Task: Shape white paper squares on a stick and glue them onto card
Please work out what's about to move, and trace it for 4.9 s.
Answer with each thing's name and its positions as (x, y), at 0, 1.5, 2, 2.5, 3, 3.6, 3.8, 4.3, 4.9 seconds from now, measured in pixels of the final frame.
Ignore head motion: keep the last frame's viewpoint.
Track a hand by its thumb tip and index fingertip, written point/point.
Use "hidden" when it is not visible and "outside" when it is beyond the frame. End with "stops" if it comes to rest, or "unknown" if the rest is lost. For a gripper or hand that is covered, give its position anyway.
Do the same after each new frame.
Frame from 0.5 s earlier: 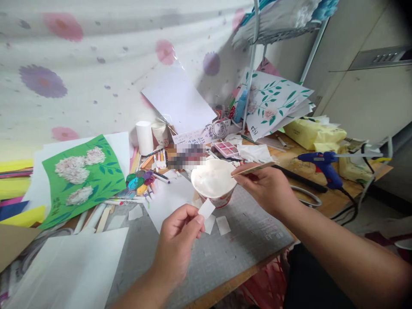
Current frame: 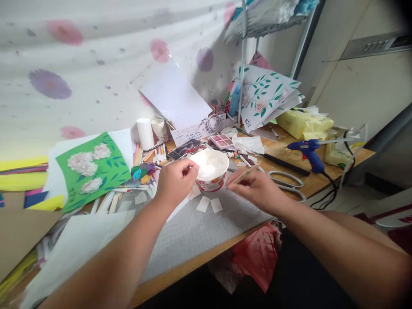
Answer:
flat wooden stick: (243, 176) (232, 195) (235, 200) (238, 203) (239, 203) (235, 215) (234, 214) (233, 201) (248, 163)
small white paper square: (203, 204) (207, 219) (206, 220) (208, 221) (207, 217) (205, 214) (204, 212) (205, 212) (209, 209)
left hand: (196, 170)/(197, 174) (206, 212)/(205, 216) (206, 212)/(205, 218) (207, 214)/(205, 218) (200, 211)/(197, 208) (206, 221)/(203, 224) (202, 218)/(203, 222) (204, 218)/(201, 225) (203, 214)/(201, 223)
right hand: (228, 187)/(226, 190) (214, 210)/(208, 206) (213, 214)/(207, 212) (216, 218)/(208, 216) (216, 214)/(211, 213) (212, 219)/(205, 218) (212, 217)/(203, 216) (212, 212)/(206, 210) (227, 172)/(223, 174)

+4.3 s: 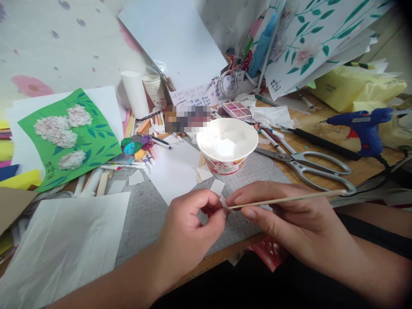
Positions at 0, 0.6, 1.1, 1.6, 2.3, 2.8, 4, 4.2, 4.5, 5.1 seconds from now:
flat wooden stick: (287, 200) (330, 132) (306, 165) (273, 195) (305, 129) (263, 180) (295, 202) stops
small white paper square: (224, 203) (227, 197) (217, 191) (216, 196) (217, 189) (214, 194) (229, 220) stops
left hand: (223, 211)/(220, 222) (223, 207)/(220, 219) (215, 196)/(214, 210) (213, 192)/(213, 212) (210, 189)/(210, 206) (207, 190)/(213, 205) (233, 215)/(227, 218) stops
right hand: (244, 211)/(234, 207) (272, 149)/(265, 152) (247, 177)/(239, 176) (231, 204)/(217, 205) (255, 135)/(250, 132) (234, 199)/(223, 199) (248, 218)/(235, 216) (249, 218)/(237, 216) stops

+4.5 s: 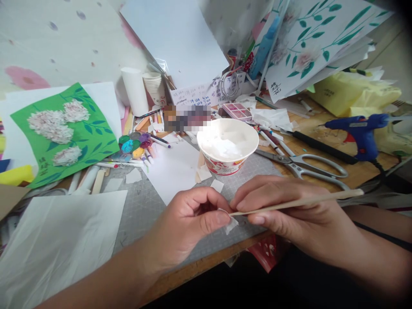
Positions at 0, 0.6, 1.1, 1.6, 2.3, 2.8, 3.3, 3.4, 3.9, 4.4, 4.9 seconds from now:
flat wooden stick: (296, 203) (296, 203) (296, 203) (295, 202) (286, 188) (280, 192) (275, 115) (295, 106) (365, 143) (396, 180) (316, 187)
small white paper square: (230, 221) (230, 221) (229, 221) (229, 220) (224, 205) (223, 202) (200, 178) (198, 171) (202, 128) hidden hidden
small white paper square: (218, 185) (218, 185) (218, 185) (218, 185) (218, 185) (218, 185) (218, 185) (218, 185) (218, 185) (218, 189) (238, 212)
left hand: (233, 216)/(229, 219) (231, 214)/(230, 219) (232, 215)/(229, 220) (230, 214)/(226, 216) (217, 210)/(213, 212) (216, 204)/(216, 215) (197, 181)/(197, 193) (195, 174)/(193, 185) (200, 133)/(208, 129) (213, 192)/(216, 198) (231, 199)/(233, 196)
right hand: (249, 219)/(238, 219) (251, 221)/(240, 218) (251, 222)/(240, 219) (251, 219)/(241, 219) (245, 206)/(239, 209) (239, 205)/(231, 210) (253, 129)/(249, 130) (264, 119)/(259, 122) (315, 157)/(310, 161) (334, 194)/(327, 192) (281, 200)/(274, 204)

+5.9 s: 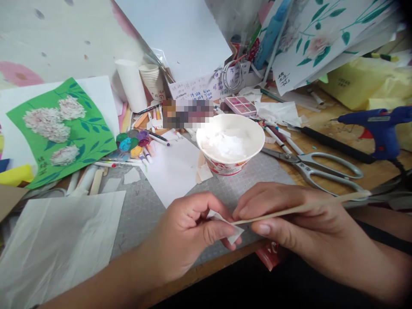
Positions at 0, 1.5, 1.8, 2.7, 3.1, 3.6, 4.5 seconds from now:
flat wooden stick: (301, 209) (301, 233) (316, 231) (360, 236) (360, 241) (349, 240) (347, 239)
small white paper square: (229, 228) (225, 229) (225, 227) (231, 230) (234, 235) (234, 237) (230, 227)
left hand: (238, 227)/(232, 234) (230, 231)/(226, 237) (230, 226)/(225, 230) (230, 226)/(226, 228) (235, 229)/(228, 232) (234, 231)/(229, 237) (222, 230)/(218, 240)
right hand: (252, 231)/(242, 229) (251, 245)/(238, 248) (259, 245)/(247, 246) (272, 244)/(260, 244) (271, 249)/(255, 246) (263, 244)/(250, 246) (262, 232)/(251, 237)

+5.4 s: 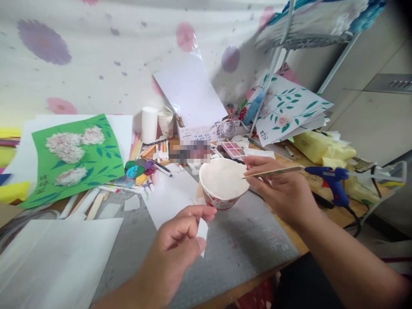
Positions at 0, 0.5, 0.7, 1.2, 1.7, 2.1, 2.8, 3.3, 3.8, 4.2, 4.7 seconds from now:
flat wooden stick: (274, 173) (285, 236) (289, 242) (288, 238) (294, 251) (291, 256) (287, 249) (284, 245) (284, 246) (284, 243) (276, 248)
small white paper square: (202, 234) (218, 247) (218, 248) (216, 245) (216, 245) (214, 241) (215, 241) (216, 247) (217, 247) (222, 245) (219, 238)
left hand: (204, 238)/(187, 252) (228, 256)/(214, 252) (231, 260)/(221, 233) (227, 249)/(220, 260) (226, 247)/(216, 257) (224, 243)/(213, 253) (223, 244)/(215, 255) (223, 244)/(217, 257) (223, 242)/(217, 257) (216, 234)/(212, 235) (217, 243)/(214, 255)
right hand: (249, 176)/(246, 177) (246, 249)/(240, 247) (248, 251)/(242, 249) (249, 247)/(243, 245) (248, 253)/(239, 249) (244, 251)/(235, 243) (246, 247)/(236, 247) (243, 249)/(237, 250) (243, 248)/(236, 251) (241, 246)/(236, 249) (238, 249)/(232, 253)

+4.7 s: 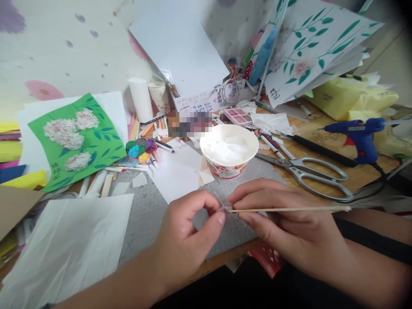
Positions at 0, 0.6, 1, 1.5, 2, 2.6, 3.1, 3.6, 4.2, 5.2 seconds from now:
flat wooden stick: (289, 210) (278, 128) (299, 198) (296, 204) (296, 211) (302, 211) (289, 194) (279, 123) (392, 163) (305, 181)
small white paper square: (223, 205) (205, 212) (217, 210) (225, 213) (228, 214) (229, 209) (222, 206) (206, 186) hidden hidden
small white paper square: (207, 176) (207, 176) (207, 176) (207, 176) (207, 176) (207, 176) (207, 176) (207, 176) (207, 176) (209, 188)
left hand: (222, 210)/(220, 221) (207, 204)/(196, 218) (218, 209)/(213, 212) (226, 211)/(213, 209) (229, 214)/(215, 211) (224, 219)/(220, 229) (216, 206)/(216, 218) (200, 185)/(200, 195) (196, 162)/(196, 162) (206, 183)/(202, 189)
right hand: (244, 214)/(237, 218) (254, 136)/(250, 138) (250, 211)/(240, 212) (244, 214)/(238, 212) (246, 218)/(238, 217) (247, 210)/(239, 211) (246, 199)/(237, 201) (256, 131)/(251, 132) (326, 168)/(318, 169) (266, 191)/(264, 195)

